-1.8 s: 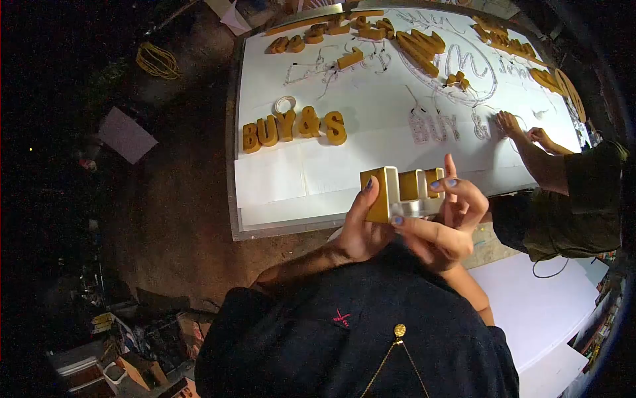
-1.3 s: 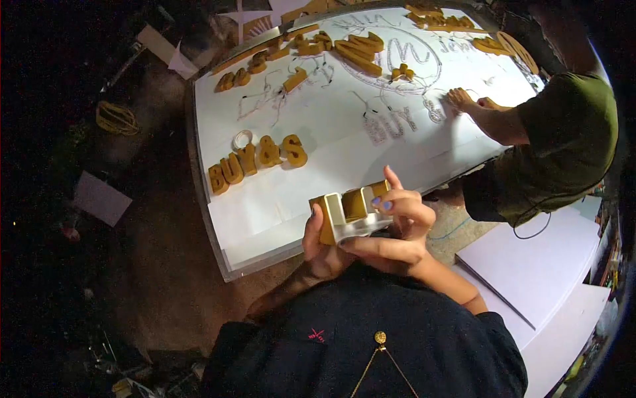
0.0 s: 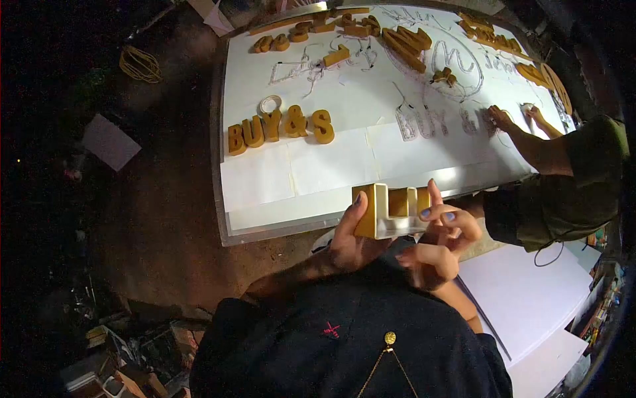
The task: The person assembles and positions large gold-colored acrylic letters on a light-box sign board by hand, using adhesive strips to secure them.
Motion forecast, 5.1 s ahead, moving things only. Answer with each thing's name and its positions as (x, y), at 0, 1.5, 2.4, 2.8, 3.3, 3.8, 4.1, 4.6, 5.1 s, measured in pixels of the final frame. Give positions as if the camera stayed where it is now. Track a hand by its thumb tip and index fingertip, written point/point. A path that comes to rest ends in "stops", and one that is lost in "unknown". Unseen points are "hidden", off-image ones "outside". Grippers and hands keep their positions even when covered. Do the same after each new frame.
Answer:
gold acrylic letter E with white interior: (392, 211) (511, 172) (516, 173) (507, 189) (518, 201) (514, 202) (514, 197) (517, 190) (516, 186)
left hand: (351, 191)/(401, 194) (493, 158)/(506, 154) (498, 160)/(510, 154) (482, 179)/(498, 167) (499, 254)/(511, 175) (502, 241)/(504, 165) (505, 234)/(506, 163) (509, 236)/(507, 161) (512, 236)/(508, 159)
right hand: (388, 254)/(400, 257) (506, 198)/(515, 193) (518, 200)/(527, 195) (564, 185)/(553, 177) (531, 189)/(537, 180) (527, 185)/(531, 175) (525, 183)/(527, 175) (518, 176)/(521, 169) (513, 172)/(516, 165)

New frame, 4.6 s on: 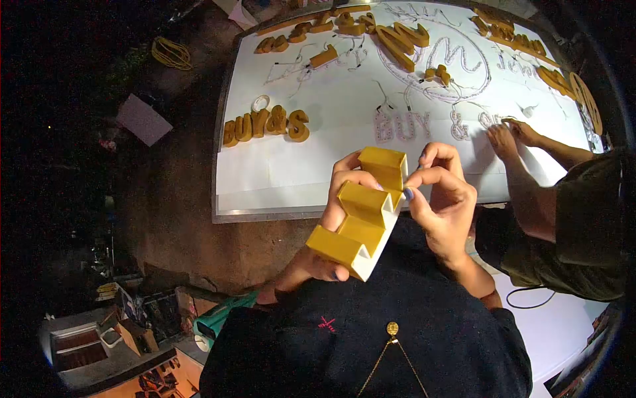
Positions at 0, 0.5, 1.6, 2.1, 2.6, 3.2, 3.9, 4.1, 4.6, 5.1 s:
gold acrylic letter E with white interior: (362, 213) (357, 207) (369, 200) hidden hidden hidden (360, 199) (357, 200) (358, 209) (354, 212)
left hand: (298, 262)/(374, 172) (304, 265)/(374, 170) (331, 271)/(374, 174) unknown
right hand: (404, 194)/(407, 184) (400, 188)/(402, 179) (410, 185)/(412, 178) (410, 183)/(414, 177) (410, 183)/(414, 178) (409, 185)/(413, 178) (401, 202)/(402, 180) stops

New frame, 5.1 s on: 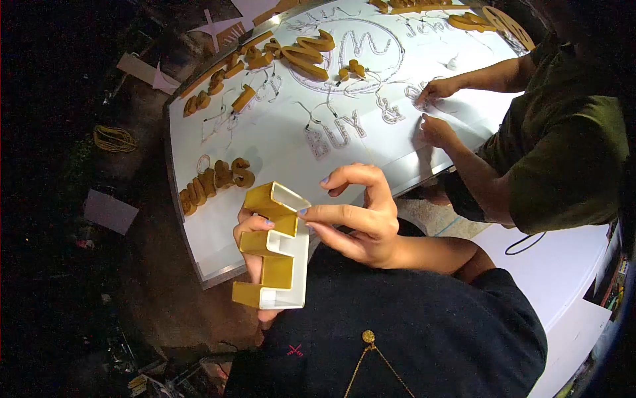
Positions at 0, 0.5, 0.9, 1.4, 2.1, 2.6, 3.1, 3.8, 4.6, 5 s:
left hand: (271, 315)/(261, 221) (264, 322)/(256, 224) (273, 328)/(263, 219) (270, 321)/(257, 216) (278, 324)/(257, 220) (278, 322)/(259, 223) (277, 320)/(257, 223) (259, 299)/(254, 219) (269, 304)/(265, 219) (270, 297)/(264, 214)

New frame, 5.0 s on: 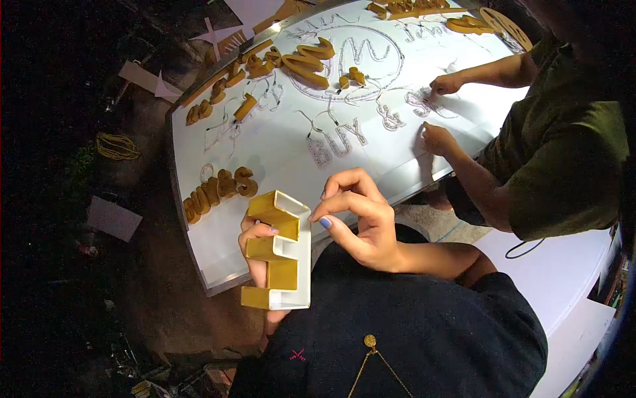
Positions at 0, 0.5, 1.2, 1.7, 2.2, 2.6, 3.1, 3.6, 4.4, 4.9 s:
left hand: (275, 306)/(268, 227) (284, 266)/(271, 227) (282, 249)/(268, 232) (287, 246)/(266, 234) (284, 288)/(268, 235) (284, 273)/(270, 222) (286, 300)/(273, 226) (283, 302)/(271, 224) (287, 314)/(275, 232) (288, 313)/(277, 231)

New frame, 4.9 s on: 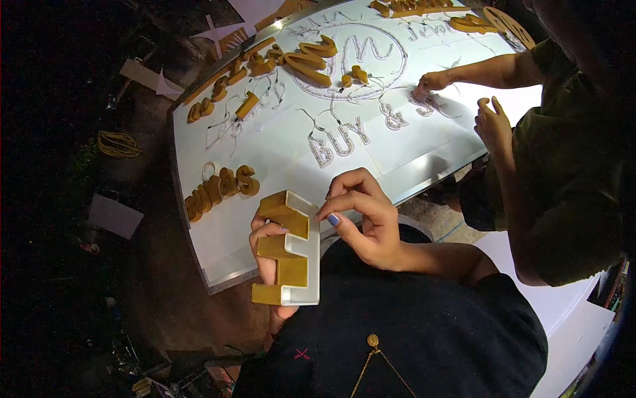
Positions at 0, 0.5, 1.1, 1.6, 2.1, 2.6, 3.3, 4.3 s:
gold acrylic letter E with white interior: (288, 248) (291, 246) (292, 242) (293, 241) (292, 243) (294, 246) (300, 237) (270, 205)
left hand: (289, 315)/(279, 230) (292, 310)/(282, 224) (292, 309)/(284, 219) (292, 312)/(283, 219) (290, 315)/(282, 221) (291, 316)/(285, 221) (297, 306)/(291, 213) (228, 240)/(264, 183)
right hand: (333, 218)/(323, 215) (333, 217)/(326, 212) (335, 213)/(327, 208) (337, 212)/(326, 209) (336, 213)/(325, 210) (335, 215)/(328, 212) (340, 209)/(330, 208) (337, 195)/(351, 193)

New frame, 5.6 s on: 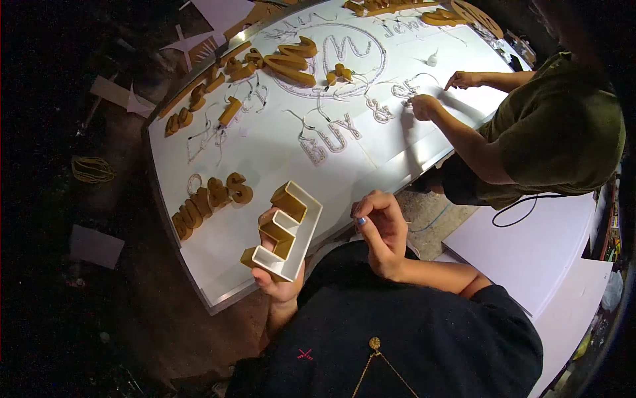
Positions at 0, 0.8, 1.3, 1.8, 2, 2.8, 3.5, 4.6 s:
gold acrylic letter E with white interior: (284, 232) (263, 228) (284, 223) (332, 210) (342, 203) (330, 192) (348, 184) (341, 171)
left hand: (244, 274)/(263, 211) (230, 267)/(248, 213) (228, 248)/(277, 189) (322, 284)/(335, 182) (359, 280)/(342, 175) (349, 265)/(341, 166) (300, 233)/(332, 154) (285, 220)/(330, 148)
right hand: (360, 218)/(361, 213) (343, 217)/(343, 210) (362, 194)/(362, 181) (366, 171)/(364, 153) (367, 162)/(363, 144) (402, 135)/(394, 125) (392, 140)/(389, 129) (421, 140)/(430, 146)

